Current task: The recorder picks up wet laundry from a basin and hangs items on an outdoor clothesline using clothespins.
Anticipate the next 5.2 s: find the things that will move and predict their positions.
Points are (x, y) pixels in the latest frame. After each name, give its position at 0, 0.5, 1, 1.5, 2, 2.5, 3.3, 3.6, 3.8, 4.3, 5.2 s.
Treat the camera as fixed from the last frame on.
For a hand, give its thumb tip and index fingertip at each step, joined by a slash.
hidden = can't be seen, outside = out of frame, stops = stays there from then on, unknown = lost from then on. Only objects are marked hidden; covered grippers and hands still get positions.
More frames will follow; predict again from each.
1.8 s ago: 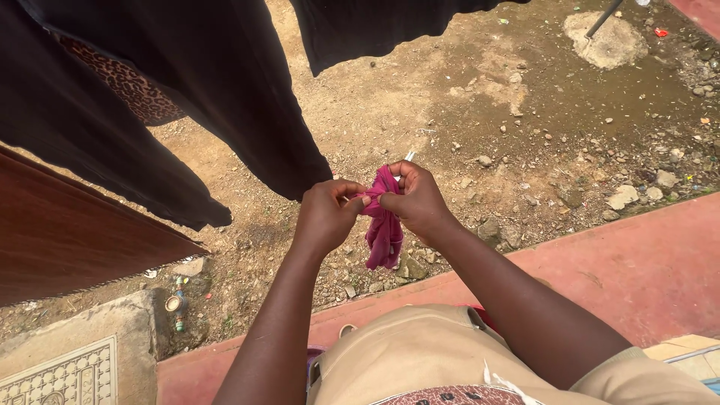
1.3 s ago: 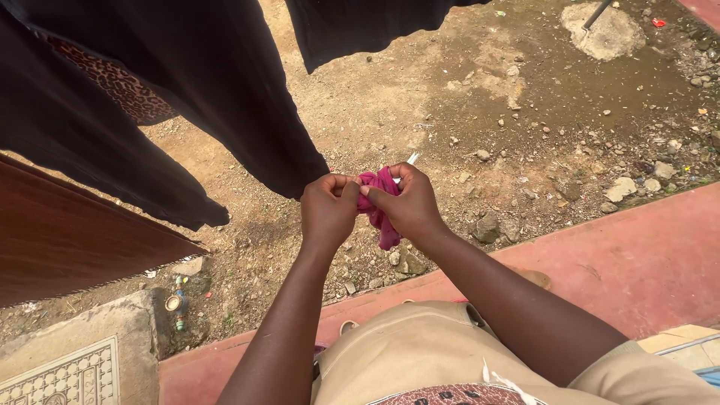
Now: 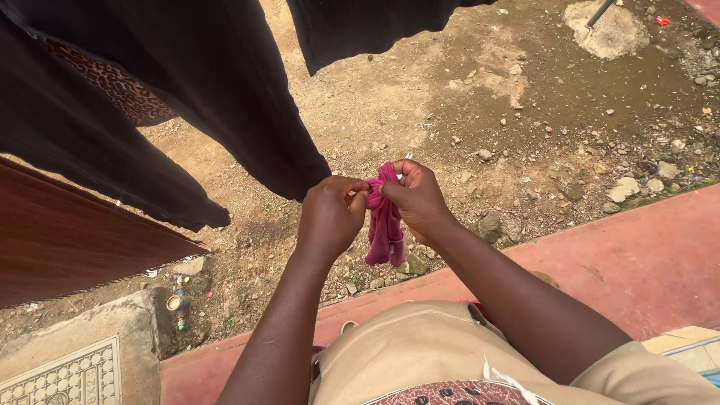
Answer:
small magenta long-sleeved top: (385, 216) (378, 212) (375, 208) (364, 195) (385, 191) (363, 217) (376, 206) (368, 218) (370, 219) (382, 206) (388, 199)
white clothespin: (408, 159) (400, 157) (401, 159) (401, 172) (402, 165) (403, 156) (402, 150) (398, 154) (399, 152) (405, 153) (423, 147)
left hand: (359, 192)/(363, 184) (361, 190)/(359, 190) (339, 174)/(345, 178) (294, 152)/(301, 155) (319, 165)/(320, 167) (352, 176)/(348, 167) (347, 174)/(344, 168) (355, 195)/(360, 181) (355, 192)/(353, 186) (341, 169)/(341, 167) (355, 168)/(364, 174)
right hand: (383, 186)/(380, 174) (378, 186)/(375, 174) (376, 197)/(371, 172) (378, 204)/(379, 195) (396, 164)/(401, 164) (373, 192)/(375, 175) (372, 184)/(376, 176) (371, 184)/(373, 174) (372, 183)/(374, 174) (372, 177)/(378, 176) (393, 166)/(392, 164)

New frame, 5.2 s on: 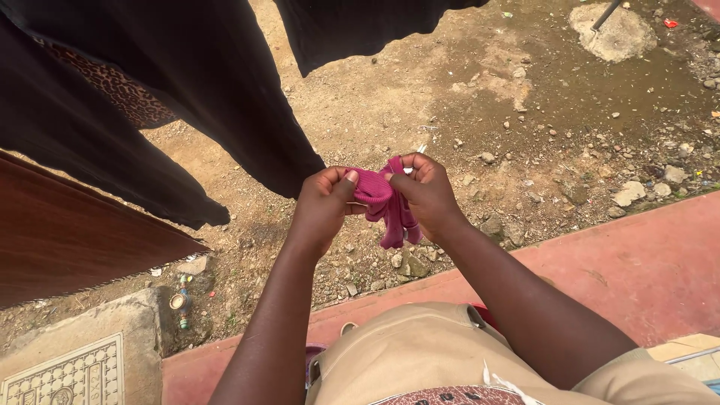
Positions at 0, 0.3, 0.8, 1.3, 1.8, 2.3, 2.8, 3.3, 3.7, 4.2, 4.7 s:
small magenta long-sleeved top: (385, 202) (372, 207) (371, 219) (384, 202) (374, 215) (378, 206) (370, 205) (378, 207) (373, 206) (362, 218) (375, 212)
white clothespin: (420, 151) (393, 160) (392, 158) (402, 154) (397, 156) (393, 155) (399, 155) (402, 155) (401, 158) (389, 159) (414, 163)
left hand: (352, 171)/(362, 178) (355, 172)/(358, 170) (358, 189)/(359, 178) (364, 193)/(357, 188) (358, 188)/(356, 186) (353, 187)/(355, 186) (329, 172)/(332, 172) (350, 187)/(345, 182) (300, 168)/(306, 167) (328, 175)/(335, 176) (287, 165)/(291, 168)
right hand: (390, 170)/(389, 168) (381, 189)/(373, 176) (378, 186)/(376, 178) (383, 178)/(384, 169) (381, 178)/(381, 169) (380, 177)/(381, 169) (379, 177)/(381, 170) (381, 177)/(383, 172) (380, 180)/(381, 175) (368, 191)/(370, 185) (397, 185)/(396, 180)

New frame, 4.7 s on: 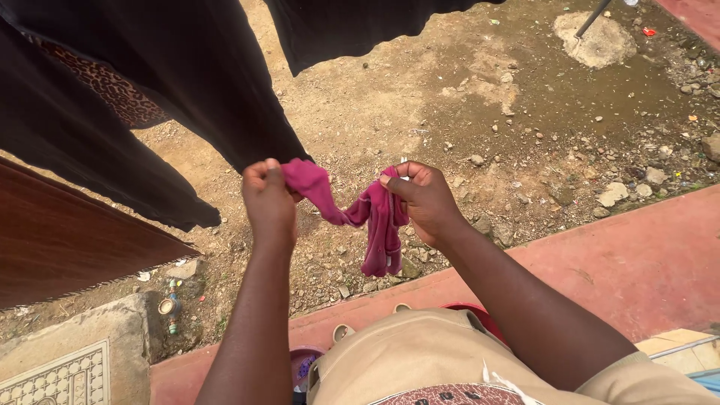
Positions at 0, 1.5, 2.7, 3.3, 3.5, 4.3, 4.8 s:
small magenta long-sleeved top: (366, 209) (400, 185) (399, 149) (425, 174) (428, 168) (510, 70) (564, 75)
white clothespin: (404, 161) (442, 177) (472, 123) (498, 131) (495, 138) (596, 31) (621, 23)
left hand: (280, 163)/(283, 166) (376, 131)/(375, 133) (362, 113)/(363, 112) (402, 109)/(401, 109) (424, 100)/(423, 100) (504, 15)/(496, 19) (541, 10)/(525, 28)
right hand: (387, 182)/(386, 178) (408, 215)/(415, 196) (459, 144)/(453, 148) (493, 153)/(483, 157) (470, 158)/(471, 166) (562, 59)/(559, 62) (585, 48)/(595, 47)

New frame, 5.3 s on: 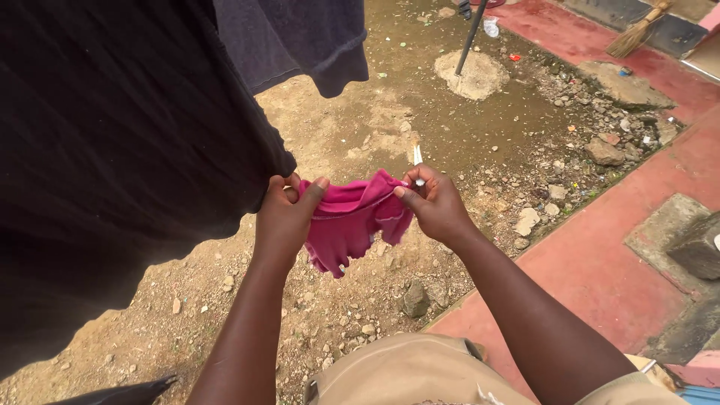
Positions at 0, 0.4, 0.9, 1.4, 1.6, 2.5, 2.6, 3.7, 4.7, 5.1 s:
small magenta long-sleeved top: (349, 220) (379, 213) (433, 214) (481, 174) (487, 177) (445, 160) (445, 163) (465, 142) (366, 58) (322, 48)
white clothespin: (417, 158) (465, 133) (492, 111) (521, 106) (512, 96) (479, 66) (476, 69) (508, 51) outside outside
left hand: (323, 179)/(301, 191) (347, 221)/(354, 189) (393, 184)/(381, 183) (446, 146)/(436, 134) (448, 146)/(439, 139) (397, 157)/(390, 156) (391, 152)/(385, 151) (410, 118)/(411, 117) (326, 41)/(321, 40) (285, 31)/(280, 31)
right hand: (395, 192)/(400, 190) (433, 159)/(436, 158) (472, 149)/(470, 147) (509, 164)/(504, 140) (503, 144)/(503, 135) (469, 111)/(466, 107) (468, 114)/(466, 108) (495, 91)/(492, 90) (387, 16)/(385, 12) (328, 6)/(327, 4)

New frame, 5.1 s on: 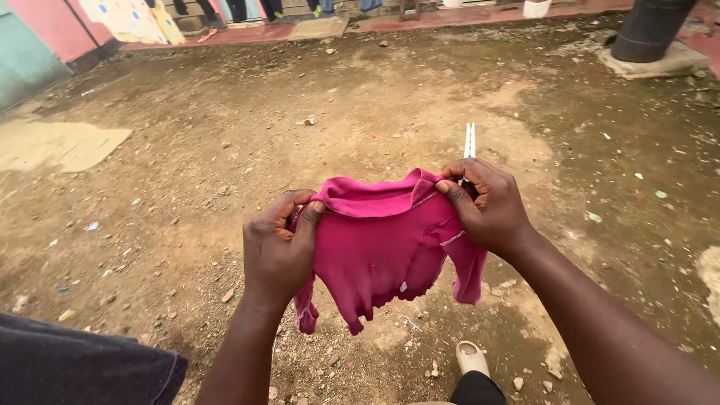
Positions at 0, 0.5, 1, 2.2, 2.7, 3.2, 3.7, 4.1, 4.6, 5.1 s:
small magenta long-sleeved top: (377, 245) (326, 188) (296, 182) (322, 227) (341, 204) (365, 222) hidden hidden hidden hidden
white clothespin: (469, 143) (347, 80) (257, 54) (168, 61) outside outside hidden hidden hidden hidden
left hand: (318, 203)/(319, 197) (259, 173)/(248, 170) (214, 163)/(199, 158) (269, 251)/(243, 268) unknown
right hand: (442, 185)/(445, 179) (344, 117)/(344, 110) (271, 104)/(269, 98) (222, 130)/(214, 127) (126, 50)/(111, 35) outside unknown

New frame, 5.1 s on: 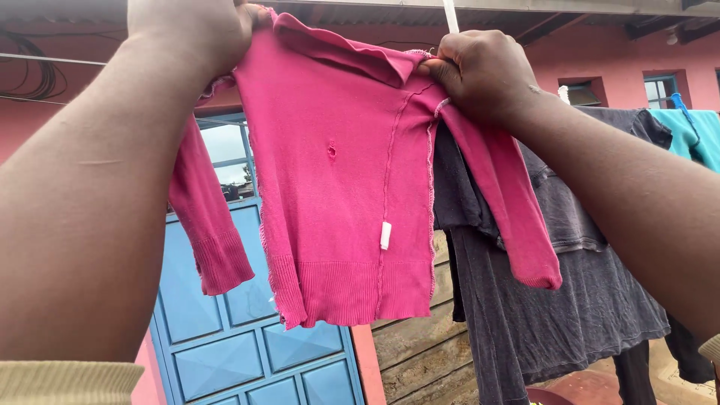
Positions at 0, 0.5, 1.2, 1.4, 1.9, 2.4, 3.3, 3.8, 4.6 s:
small magenta long-sleeved top: (343, 174) (347, 212) (359, 233) (365, 230) (368, 248) (370, 249) (377, 252) (384, 247) (373, 246)
white clothespin: (451, 16) (425, 53) (441, 63) (445, 66) (524, 109) (501, 40) (426, 78) (384, 99) (377, 115)
left hand: (257, 10)/(232, 17) (256, 125)/(237, 120) (330, 109)/(305, 124) (336, 126)/(314, 140) (327, 131)/(304, 150) (324, 144)/(304, 163) (330, 152)/(308, 171) (329, 137)/(306, 158) (191, 215)/(165, 219)
right hand: (423, 66)/(447, 66) (407, 107)/(437, 94) (420, 142)/(429, 139) (416, 128)/(440, 122) (472, 175)/(494, 132) (481, 91)/(490, 93) (390, 132)/(392, 143) (355, 130)/(371, 148) (348, 141)/(373, 159)

